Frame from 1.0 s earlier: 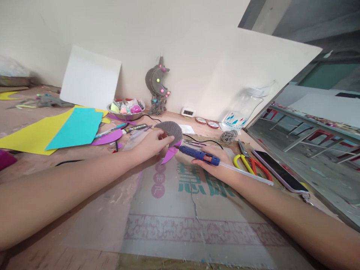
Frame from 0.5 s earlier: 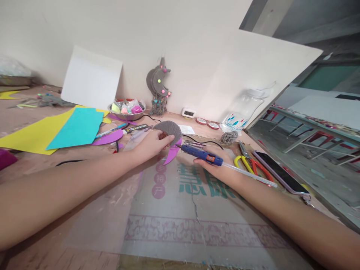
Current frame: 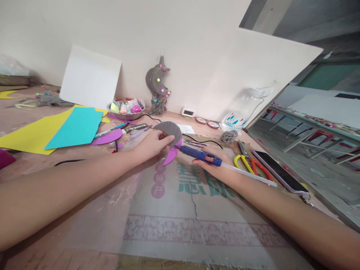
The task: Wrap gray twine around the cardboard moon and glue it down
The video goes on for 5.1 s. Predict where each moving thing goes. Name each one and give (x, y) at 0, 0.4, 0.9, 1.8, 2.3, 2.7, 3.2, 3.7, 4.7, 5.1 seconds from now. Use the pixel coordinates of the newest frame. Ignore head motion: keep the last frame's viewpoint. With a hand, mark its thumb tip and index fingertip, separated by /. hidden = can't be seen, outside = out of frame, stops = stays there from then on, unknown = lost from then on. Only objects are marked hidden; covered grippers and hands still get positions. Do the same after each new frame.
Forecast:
blue hot glue gun: (201, 154) (201, 155) (203, 153) (207, 149) (208, 148) (207, 146) (216, 120) (198, 121) stops
right hand: (194, 162)/(202, 160) (194, 160)/(199, 156) (195, 158)/(200, 154) (199, 154)/(202, 151) (200, 152)/(204, 151) (200, 150)/(203, 148) (210, 125)/(208, 128) (195, 126)/(198, 128) (187, 147)/(188, 149) (188, 144)/(189, 146)

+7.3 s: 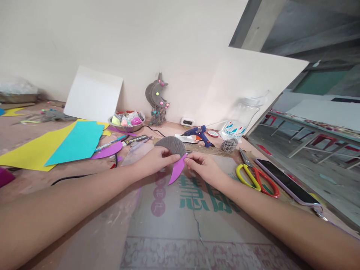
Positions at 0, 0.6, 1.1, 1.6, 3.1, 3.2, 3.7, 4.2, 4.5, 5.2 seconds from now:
left hand: (181, 156)/(171, 164) (182, 162)/(172, 168) (181, 160)/(175, 168) (180, 160)/(176, 167) (179, 157)/(173, 163) (179, 157)/(173, 163) (178, 158)/(173, 163) (179, 157)/(174, 163) (180, 157)/(173, 165) (175, 148)/(168, 159)
right hand: (185, 160)/(186, 166) (184, 161)/(186, 166) (187, 155)/(190, 163) (186, 157)/(190, 165) (189, 153)/(189, 158) (189, 152)/(191, 157) (191, 157)/(192, 155) (190, 152)/(194, 164) (186, 157)/(191, 165) (203, 143)/(203, 143)

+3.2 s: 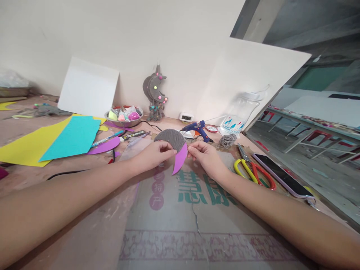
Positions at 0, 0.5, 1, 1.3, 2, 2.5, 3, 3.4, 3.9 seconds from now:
left hand: (178, 152)/(172, 157) (177, 152)/(172, 157) (177, 152)/(172, 157) (179, 151)/(172, 159) (174, 143)/(166, 153) (175, 145)/(167, 154) (175, 145)/(166, 155) (175, 143)/(166, 153) (174, 137)/(179, 149)
right hand: (188, 147)/(189, 152) (189, 151)/(191, 149) (188, 146)/(193, 159) (184, 152)/(190, 159) (202, 138)/(201, 138) (196, 152)/(194, 150) (191, 154)/(187, 149) (196, 151)/(194, 154) (185, 159)/(185, 165)

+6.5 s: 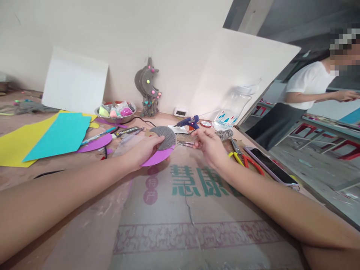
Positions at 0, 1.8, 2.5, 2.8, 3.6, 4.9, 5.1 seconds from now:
right hand: (199, 129)/(197, 134) (182, 149)/(178, 150) (212, 117)/(210, 123) (222, 111)/(221, 114) (195, 140)/(191, 140) (195, 140)/(199, 149) (196, 141)/(196, 146)

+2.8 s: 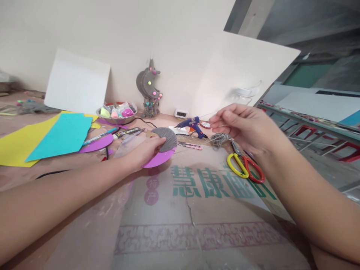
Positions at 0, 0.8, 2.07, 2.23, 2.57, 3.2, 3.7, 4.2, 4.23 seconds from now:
right hand: (223, 114)/(221, 116) (196, 141)/(192, 141) (196, 141)/(200, 151) (196, 143)/(197, 148) (198, 139)/(199, 141) (179, 156)/(173, 156) (180, 151)/(179, 153) (190, 137)/(188, 143) (192, 135)/(189, 141)

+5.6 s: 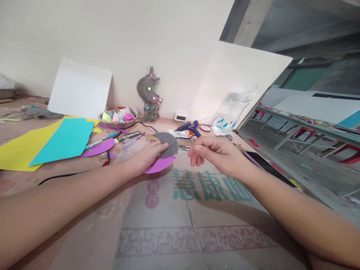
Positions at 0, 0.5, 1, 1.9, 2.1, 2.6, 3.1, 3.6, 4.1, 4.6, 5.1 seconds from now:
small pink thread snips: (184, 148) (184, 148) (184, 148) (188, 146) (195, 141) (232, 114) (180, 160) (178, 160) stops
left hand: (168, 145)/(161, 155) (167, 142)/(160, 151) (167, 142)/(161, 151) (169, 143)/(163, 152) (168, 141)/(163, 150) (169, 143)/(164, 153) (169, 145)/(165, 155) (170, 147)/(168, 154) stops
right hand: (194, 148)/(191, 158) (200, 140)/(201, 150) (197, 148)/(206, 159) (190, 149)/(187, 148) (193, 141)/(192, 144) (232, 116)/(228, 119) (182, 165)/(179, 158) stops

